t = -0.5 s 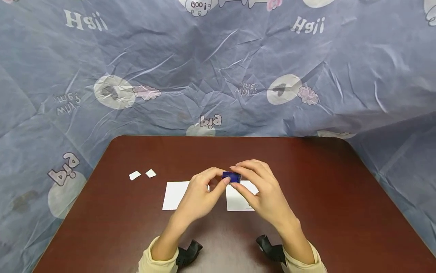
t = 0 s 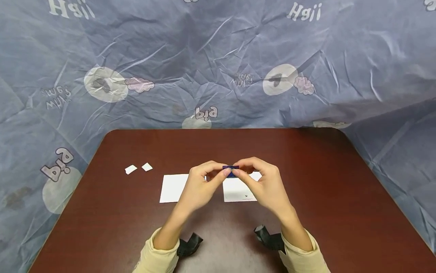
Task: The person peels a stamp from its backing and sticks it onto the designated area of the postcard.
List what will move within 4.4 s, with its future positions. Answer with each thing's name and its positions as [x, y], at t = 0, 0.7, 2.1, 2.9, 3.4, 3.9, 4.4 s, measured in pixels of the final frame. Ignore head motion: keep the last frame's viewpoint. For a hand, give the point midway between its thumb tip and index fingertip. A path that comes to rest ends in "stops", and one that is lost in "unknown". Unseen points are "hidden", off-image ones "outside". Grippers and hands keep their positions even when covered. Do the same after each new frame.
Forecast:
dark blue postage stamp: [231, 171] [244, 160] [260, 175] stops
left hand: [235, 171] [247, 176] unknown
right hand: [239, 170] [251, 158] [266, 171] stops

